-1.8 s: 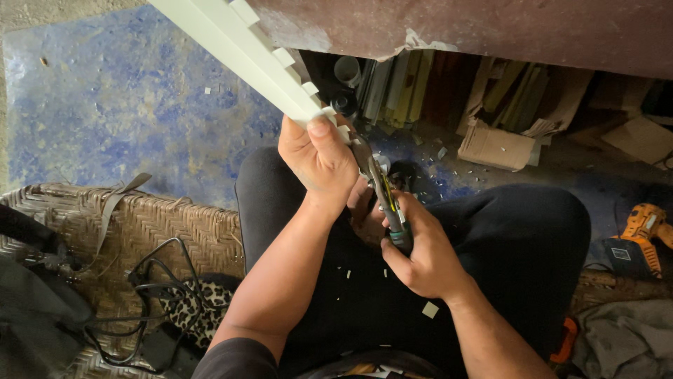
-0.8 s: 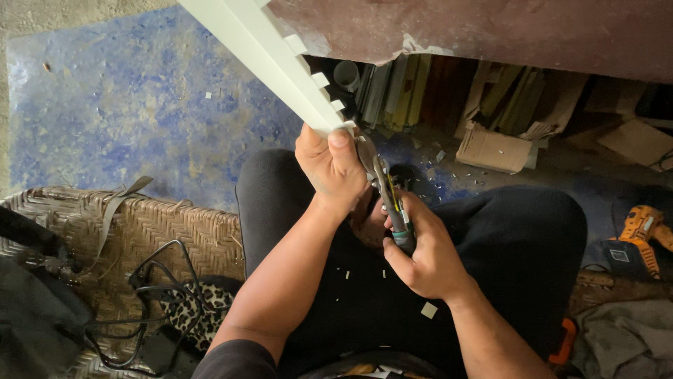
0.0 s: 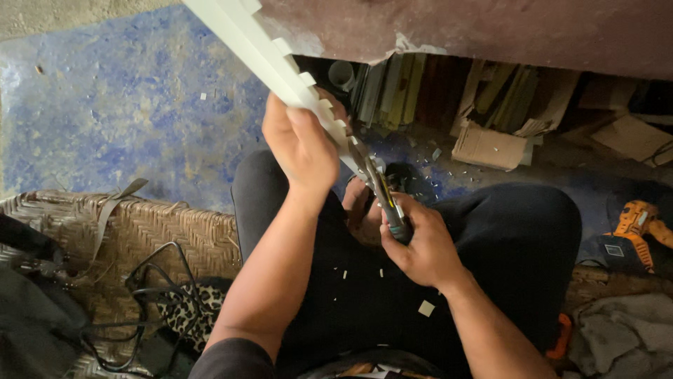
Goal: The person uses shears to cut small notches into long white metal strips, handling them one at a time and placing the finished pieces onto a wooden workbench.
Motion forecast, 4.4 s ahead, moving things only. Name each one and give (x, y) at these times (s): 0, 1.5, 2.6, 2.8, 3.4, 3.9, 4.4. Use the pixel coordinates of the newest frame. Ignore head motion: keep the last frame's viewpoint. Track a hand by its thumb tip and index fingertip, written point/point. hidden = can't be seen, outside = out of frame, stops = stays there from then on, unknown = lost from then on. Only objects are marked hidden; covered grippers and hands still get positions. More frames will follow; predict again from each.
green-handled tin snips: (380, 189) (379, 191) (384, 192) (383, 192) (384, 192) (385, 194) (396, 191)
left hand: (306, 113)/(322, 93) (315, 123)/(327, 121) (339, 130)/(343, 115) (339, 129)/(343, 115) (342, 131)/(345, 123) (342, 132)/(346, 126) (331, 123)/(344, 113)
right hand: (382, 227)/(380, 209) (381, 234)/(379, 217) (384, 242)/(379, 213) (384, 242)/(379, 215) (383, 242)/(378, 210) (383, 239)/(380, 215) (392, 232)/(386, 209)

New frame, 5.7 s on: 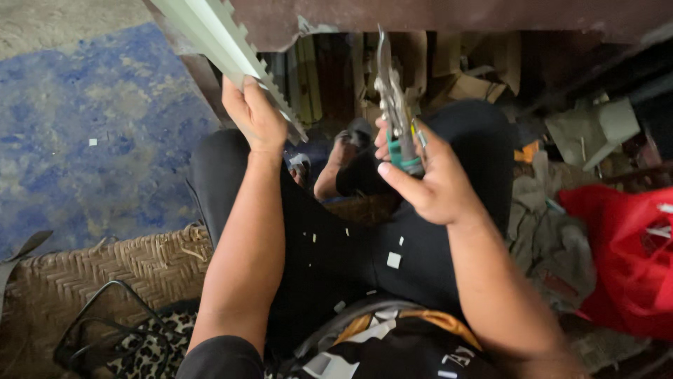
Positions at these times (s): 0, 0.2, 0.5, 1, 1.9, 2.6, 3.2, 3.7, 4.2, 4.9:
notched white metal strip: (237, 58) (240, 62) (245, 55) (198, 104) (213, 43) (226, 73) (227, 74) stops
green-handled tin snips: (395, 114) (435, 108) (574, 114) (427, 94) (374, 88) (336, 148) (335, 150) (335, 148) stops
left hand: (247, 77)/(254, 57) (246, 78)/(245, 50) (253, 75)/(252, 48) (193, 117)/(213, 115) (268, 73)/(271, 81) (261, 81)/(272, 93) (265, 80)/(282, 96) (270, 81)/(280, 94) (267, 81)/(276, 92) (266, 84)/(274, 94)
right hand: (383, 168)/(381, 126) (421, 172)/(432, 109) (509, 147)/(522, 107) (420, 154)/(416, 130) (373, 116)/(365, 97) (341, 171)/(330, 140) (341, 170)/(332, 151) (344, 172)/(329, 139) (338, 169)/(328, 149) (340, 169)/(326, 141)

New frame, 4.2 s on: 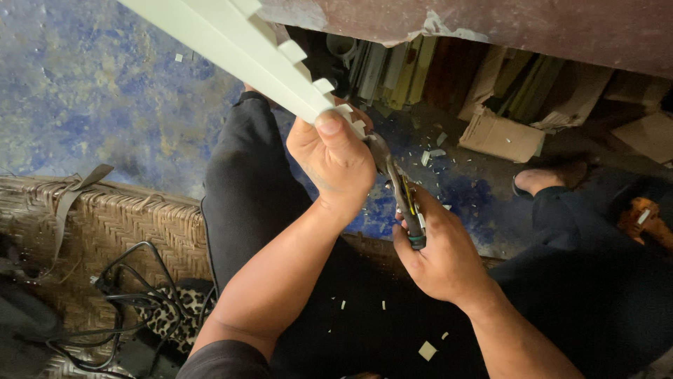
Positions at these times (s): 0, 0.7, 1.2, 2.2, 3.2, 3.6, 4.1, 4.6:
notched white metal strip: (286, 84) (288, 85) (285, 84) (303, 83) (307, 82) (309, 79) (293, 73) (301, 85)
left hand: (328, 120)/(350, 108) (327, 119)/(346, 110) (326, 115)/(348, 112) (356, 125)/(371, 124) (363, 131)/(375, 124) (364, 126)/(374, 128) (315, 93)/(340, 95) (335, 110)/(349, 109)
right hand: (395, 228)/(396, 191) (396, 231)/(396, 184) (398, 222)/(396, 188) (408, 233)/(406, 198) (404, 229)/(403, 193) (403, 225)/(401, 190) (396, 215)/(396, 197) (392, 227)/(397, 185)

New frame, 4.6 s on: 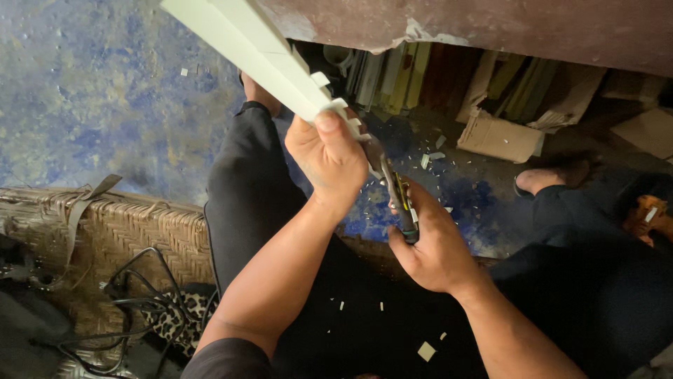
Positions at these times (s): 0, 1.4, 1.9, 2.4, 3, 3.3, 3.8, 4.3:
notched white metal strip: (294, 93) (313, 97) (314, 97) (314, 100) (303, 106) (317, 111) stops
green-handled tin snips: (395, 192) (398, 186) (398, 186) (398, 186) (404, 181) (400, 186) (392, 189) (393, 189)
left hand: (326, 115)/(342, 114) (350, 121)/(361, 126) (350, 122)/(362, 130) (351, 125)/(365, 128) (299, 103)/(320, 103) (320, 117)/(337, 122) (330, 123)/(348, 123) (335, 120)/(351, 122)
right hand: (390, 227)/(393, 187) (394, 226)/(393, 197) (394, 229)/(391, 191) (397, 220)/(392, 185) (394, 219)/(392, 201) (395, 229)/(393, 202) (389, 227)/(385, 201) (390, 223)/(387, 184)

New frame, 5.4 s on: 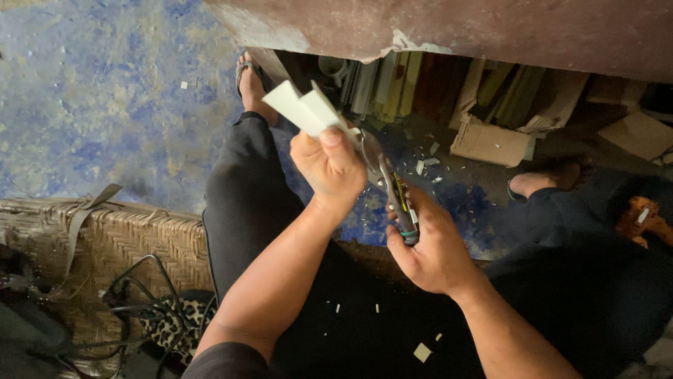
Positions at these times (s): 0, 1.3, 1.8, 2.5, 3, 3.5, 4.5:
notched white metal strip: (322, 121) (340, 125) (343, 130) (302, 185) (303, 215) (309, 164) (339, 130)
green-handled tin snips: (393, 191) (393, 187) (437, 177) (486, 190) (423, 204) (409, 202) (409, 201)
left hand: (330, 126)/(348, 132) (337, 125)/(350, 122) (338, 103)/(325, 73) (602, 114)/outside (418, 185)/(431, 110) (386, 152)/(400, 79) (364, 132)/(363, 64)
right hand: (389, 226)/(390, 209) (388, 216)/(390, 199) (412, 216)/(415, 190) (458, 239)/(460, 206) (422, 251)/(418, 199) (408, 240)/(397, 219) (404, 234)/(387, 214)

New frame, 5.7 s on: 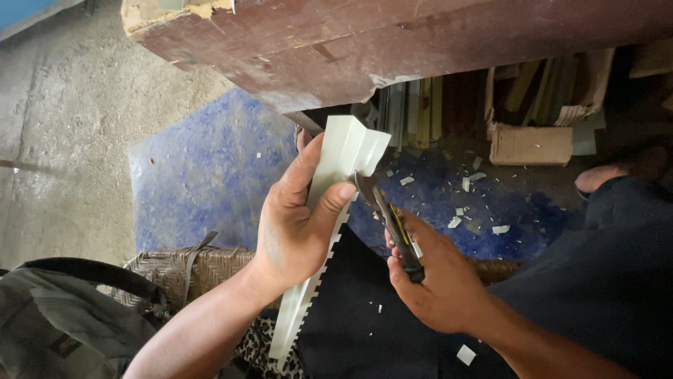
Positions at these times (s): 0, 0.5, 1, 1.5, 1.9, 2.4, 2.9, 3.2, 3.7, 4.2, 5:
notched white metal strip: (324, 216) (322, 219) (306, 199) (328, 170) (249, 186) (212, 216) (191, 233) (180, 234) outside (200, 77) (262, 65)
green-handled tin snips: (394, 226) (394, 227) (403, 219) (420, 207) (411, 208) (417, 274) (336, 327) stops
blue and orange-handled snips: hidden hidden hidden hidden hidden outside outside outside (398, 212) (393, 252) (409, 242)
left hand: (351, 189)/(334, 134) (353, 195)/(333, 140) (342, 181)/(309, 100) (348, 180)/(354, 108) (325, 147)/(353, 98) unknown
right hand: (392, 263)/(383, 226) (390, 256)/(385, 234) (401, 272)/(395, 236) (418, 256)/(405, 222) (428, 265)/(394, 241) (354, 304)/(348, 285) outside outside (395, 270)/(366, 224) (401, 314)/(366, 246) (407, 297)/(384, 225)

